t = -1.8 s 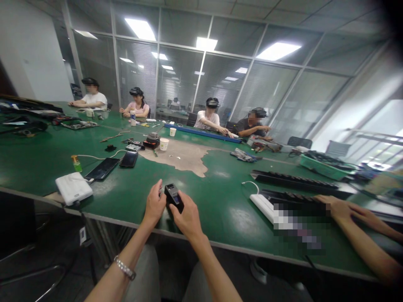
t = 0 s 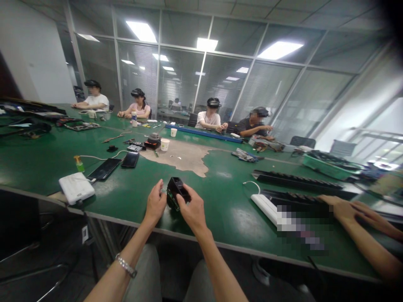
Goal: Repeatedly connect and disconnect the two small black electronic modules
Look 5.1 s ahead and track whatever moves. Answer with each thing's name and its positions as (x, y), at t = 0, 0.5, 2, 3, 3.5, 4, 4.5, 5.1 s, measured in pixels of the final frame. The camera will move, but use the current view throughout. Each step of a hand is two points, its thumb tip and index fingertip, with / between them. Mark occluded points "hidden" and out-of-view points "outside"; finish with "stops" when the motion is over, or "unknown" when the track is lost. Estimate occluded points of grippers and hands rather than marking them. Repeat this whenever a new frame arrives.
small black plastic device casing: (178, 189) (175, 197) (195, 197) (178, 193) (174, 199) (176, 202) (184, 188) (195, 199)
right hand: (180, 195)/(182, 184) (175, 208)/(178, 190) (195, 203)/(202, 193) (180, 200)/(185, 188) (174, 209)/(180, 193) (175, 210)/(183, 195) (185, 195)/(191, 185) (195, 205)/(204, 193)

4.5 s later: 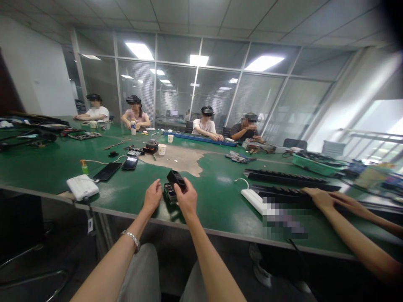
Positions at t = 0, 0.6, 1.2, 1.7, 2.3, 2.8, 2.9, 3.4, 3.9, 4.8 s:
small black plastic device casing: (177, 180) (188, 191) (178, 184) (168, 189) (169, 191) (186, 185) (187, 188) (184, 190) (171, 186) (169, 192)
right hand: (178, 185)/(184, 178) (188, 196)/(196, 187) (179, 188)/(184, 181) (169, 197)/(171, 187) (169, 198)/(173, 187) (186, 190)/(191, 181) (188, 193)/(192, 183) (186, 195)/(191, 185) (173, 189)/(176, 181) (170, 199)/(173, 188)

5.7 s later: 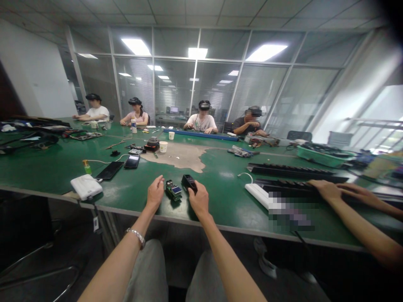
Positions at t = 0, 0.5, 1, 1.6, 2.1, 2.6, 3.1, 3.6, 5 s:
small black plastic device casing: (189, 185) (188, 186) (189, 184) (173, 183) (172, 189) (173, 190) (173, 186) (190, 184) (174, 183)
right hand: (192, 189)/(194, 181) (189, 191)/(195, 181) (190, 189)/(195, 180) (175, 186)/(179, 178) (173, 194)/(177, 181) (175, 197)/(179, 184) (172, 191)/(178, 180) (191, 189)/(197, 180) (175, 186)/(179, 179)

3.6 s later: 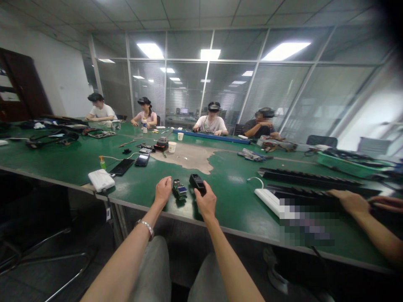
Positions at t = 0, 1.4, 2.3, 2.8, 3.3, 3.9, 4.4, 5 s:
small black plastic device casing: (197, 185) (182, 182) (178, 189) (182, 181) (195, 186) (192, 186) (184, 178) (177, 189)
right hand: (198, 189)/(204, 181) (183, 185)/(186, 178) (178, 194)/(184, 184) (182, 185)/(188, 175) (195, 188)/(201, 180) (193, 192)/(199, 183) (186, 185)/(191, 177) (176, 194)/(184, 183)

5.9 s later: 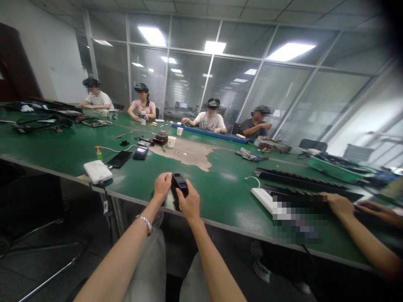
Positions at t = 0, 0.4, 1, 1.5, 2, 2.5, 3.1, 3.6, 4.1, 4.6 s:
small black plastic device casing: (179, 184) (191, 175) (193, 183) (191, 176) (180, 180) (179, 185) (195, 180) (194, 183) (182, 177) (179, 184)
right hand: (179, 189)/(187, 180) (191, 181)/(198, 173) (193, 188)/(201, 179) (192, 182)/(197, 174) (181, 184)/(182, 180) (179, 190)/(185, 180) (195, 185)/(202, 177) (196, 191)/(202, 181) (183, 180)/(188, 173) (179, 189)/(183, 180)

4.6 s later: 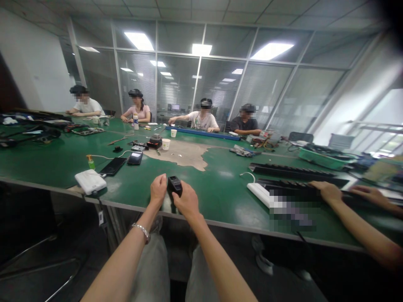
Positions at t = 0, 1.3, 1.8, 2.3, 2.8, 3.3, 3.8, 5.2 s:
small black plastic device casing: (175, 186) (192, 184) (181, 176) (176, 186) (176, 187) (185, 176) (193, 184) (180, 187)
right hand: (176, 192)/(179, 182) (193, 190)/(199, 180) (182, 180)/(187, 172) (177, 190)/(182, 180) (176, 191)/(182, 181) (186, 180)/(192, 174) (194, 189)/(200, 180) (179, 191)/(189, 180)

